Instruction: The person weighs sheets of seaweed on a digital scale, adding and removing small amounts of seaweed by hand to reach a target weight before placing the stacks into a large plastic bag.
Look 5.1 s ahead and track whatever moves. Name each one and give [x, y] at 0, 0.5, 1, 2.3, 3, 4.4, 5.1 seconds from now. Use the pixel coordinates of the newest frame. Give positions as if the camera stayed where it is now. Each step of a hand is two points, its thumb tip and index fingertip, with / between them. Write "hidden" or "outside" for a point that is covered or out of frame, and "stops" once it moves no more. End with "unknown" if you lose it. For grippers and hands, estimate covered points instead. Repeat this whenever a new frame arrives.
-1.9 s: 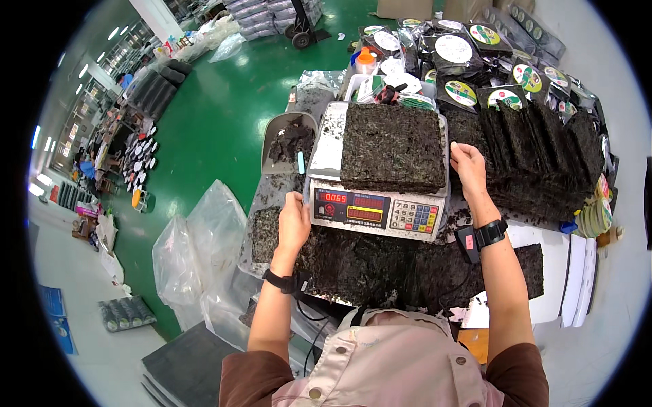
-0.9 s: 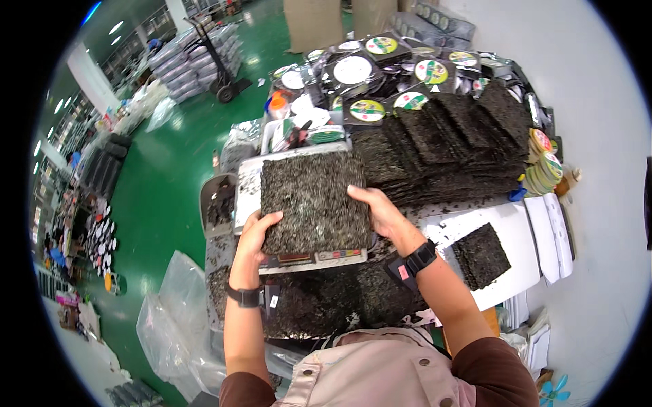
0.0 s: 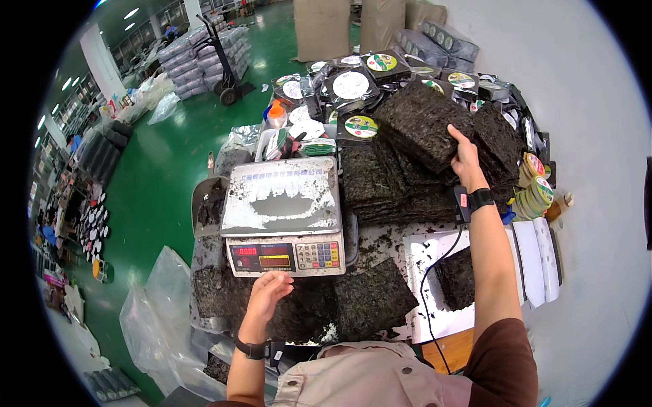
thick stack of seaweed sheets: [422, 122] [416, 136] stops
thin bunch of seaweed sheets: [374, 298] [374, 298] [371, 298] [309, 271] [300, 210] hidden hidden
thin bunch of seaweed sheets: hidden hidden hidden [358, 320] [366, 306] [295, 209] [295, 209]
left hand: [280, 276]/[286, 276] [291, 279]/[291, 294] [344, 314]/[331, 309] [251, 296]/[270, 300] [341, 311]/[337, 306] [306, 303]/[312, 306] [340, 311]/[334, 305]
right hand: [450, 126]/[450, 132] [439, 126]/[444, 134] [404, 283]/[407, 275] [351, 272]/[351, 255] [395, 302]/[405, 291] [345, 206]/[350, 195] [398, 303]/[404, 295]

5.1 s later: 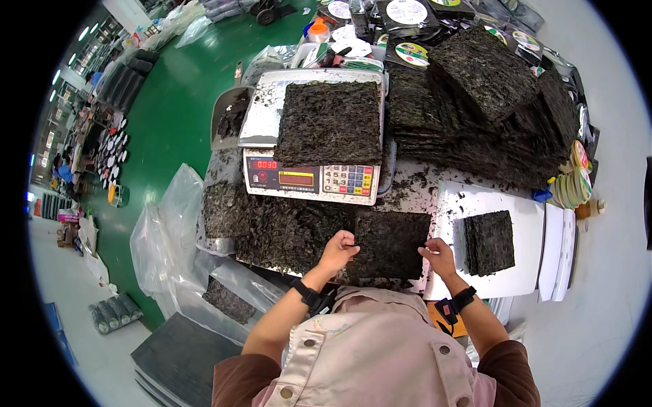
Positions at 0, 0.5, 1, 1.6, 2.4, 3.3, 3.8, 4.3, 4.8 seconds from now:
thin bunch of seaweed sheets: [388, 244] [355, 235] [327, 117] [328, 122] [328, 122] [328, 122] hidden hidden hidden
thin bunch of seaweed sheets: hidden hidden [383, 247] [387, 245] [394, 243] [335, 229] [324, 123] stops
thin bunch of seaweed sheets: hidden hidden hidden hidden hidden hidden [386, 246] [391, 248] [371, 246]
left hand: [358, 248]/[353, 240] [304, 239]/[299, 227] [297, 225]/[308, 229] [361, 250]/[353, 239] [331, 239]/[334, 255] [262, 223]/[288, 225] [324, 229]/[334, 239] [364, 247]/[359, 240] [336, 242]/[328, 236]
right hand: [420, 251]/[428, 245] [410, 221]/[407, 209] [379, 120]/[386, 108] [414, 248]/[424, 241] [429, 250]/[439, 249] [392, 197]/[386, 187] [406, 170]/[409, 162] [419, 245]/[431, 240] [415, 231]/[420, 220]

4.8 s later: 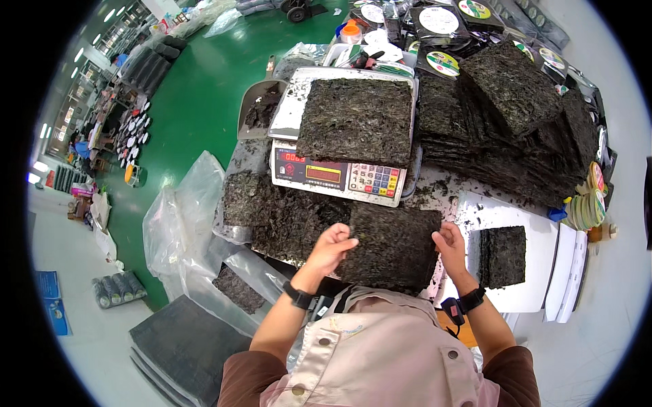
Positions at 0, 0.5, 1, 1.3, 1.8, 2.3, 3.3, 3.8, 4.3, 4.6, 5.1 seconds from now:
small clump of seaweed scraps: hidden hidden hidden hidden [347, 224] [359, 223] [359, 104] [386, 102] [383, 92] [370, 73] [356, 147]
left hand: [357, 240]/[349, 233] [324, 241]/[323, 236] [317, 235]/[305, 227] [315, 237]/[307, 232] [306, 238]/[302, 232] [313, 219]/[303, 210] [289, 122]/[287, 110] [293, 121]/[288, 107] [291, 126]/[287, 111] [291, 125]/[287, 110] [321, 140]/[315, 115]
right hand: [434, 237]/[440, 227] [426, 251]/[437, 249] [412, 239]/[420, 222] [352, 245]/[337, 215] [351, 231]/[350, 211] [354, 232]/[355, 215] [347, 123]/[351, 97] [372, 78]/[375, 86] [371, 66]/[374, 85] [353, 70]/[367, 72] [387, 173]/[391, 172]

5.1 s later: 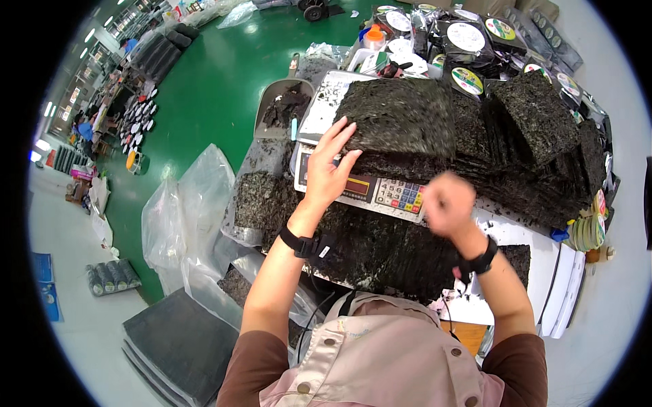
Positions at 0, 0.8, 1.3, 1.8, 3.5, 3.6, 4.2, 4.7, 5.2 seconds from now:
thick stack of seaweed sheets: [395, 127] [393, 131] [393, 131] [393, 131] [396, 130] [398, 130] [396, 112] [395, 109] [394, 124]
small clump of seaweed scraps: [385, 160] [355, 246] hidden hidden hidden hidden hidden hidden hidden
left hand: [356, 152]/[353, 126] [354, 254]/[350, 237] [328, 234]/[324, 233] [323, 225]/[314, 216] [354, 169]/[355, 134] [351, 135]/[341, 119] [362, 139]/[345, 97] [366, 127]/[351, 104] [336, 108]/[335, 112]
right hand: [421, 192]/[424, 192] [360, 258]/[359, 241] [370, 267]/[366, 259] [378, 237]/[380, 232] [450, 172]/[457, 171] [456, 133]/[465, 131] [431, 131]/[445, 100] [433, 120]/[439, 99] [465, 152]/[462, 157]

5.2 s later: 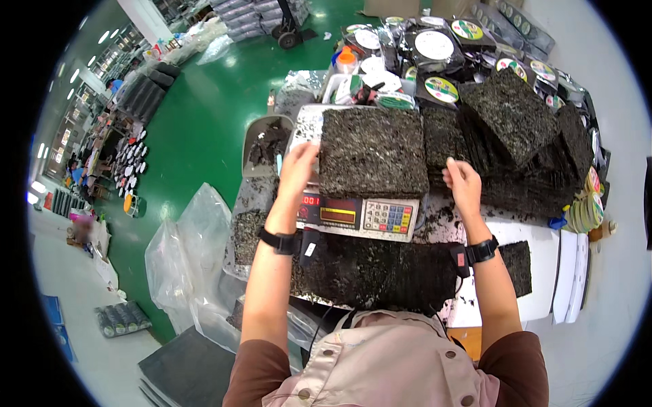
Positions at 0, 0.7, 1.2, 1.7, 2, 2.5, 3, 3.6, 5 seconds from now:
thick stack of seaweed sheets: [373, 152] [373, 152] [373, 152] [373, 152] [373, 152] [373, 152] [373, 152] [388, 186] [513, 117]
thin bunch of seaweed sheets: [420, 277] [411, 279] [403, 278] [403, 278] [403, 278] [403, 278] [403, 278] [403, 278] [449, 233]
left hand: [315, 145]/[316, 148] [367, 294]/[371, 284] [353, 281]/[356, 275] [345, 299]/[347, 296] [351, 303]/[355, 300] [355, 291]/[357, 291] [291, 195]/[292, 201] [359, 189]/[355, 186] [371, 286]/[361, 273]
right hand: [448, 167]/[447, 172] [435, 280]/[442, 272] [462, 255]/[472, 248] [461, 216]/[466, 209] [439, 248]/[434, 241] [446, 269]/[447, 258] [467, 201]/[466, 195] [425, 180]/[420, 178] [462, 231]/[466, 226]

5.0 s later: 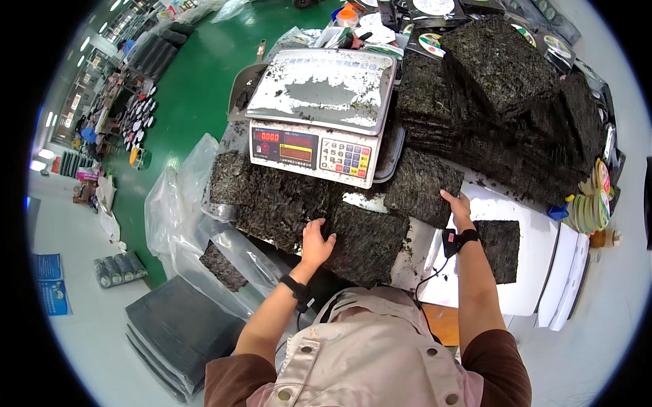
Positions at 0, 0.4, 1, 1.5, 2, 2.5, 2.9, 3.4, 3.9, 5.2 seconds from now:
thin bunch of seaweed sheets: [365, 242] [364, 243] [278, 198] [254, 203] [301, 203] [306, 206] [308, 204] [326, 101] [334, 98] hidden
dark seaweed sheet: hidden hidden [359, 243] [356, 227] [315, 182] [321, 109] [323, 100] hidden hidden hidden
thin bunch of seaweed sheets: hidden hidden hidden hidden hidden hidden hidden [347, 237] [347, 237] [329, 214]
left hand: [334, 236]/[325, 220] [338, 235]/[331, 223] [242, 208]/[245, 194] [223, 208]/[228, 200] [268, 202]/[274, 185] [260, 188]/[272, 188] [258, 184]/[276, 184] [257, 185]/[267, 211] [326, 227]/[324, 229] [282, 198]/[285, 194]
right hand: [444, 193]/[452, 190] [391, 252]/[403, 251] [377, 255]/[396, 252] [387, 236]/[395, 237] [371, 195]/[366, 188] [368, 130]/[378, 116] [369, 166]/[362, 159] [372, 109]/[376, 101] [385, 179]/[390, 181] [382, 224]/[373, 220]

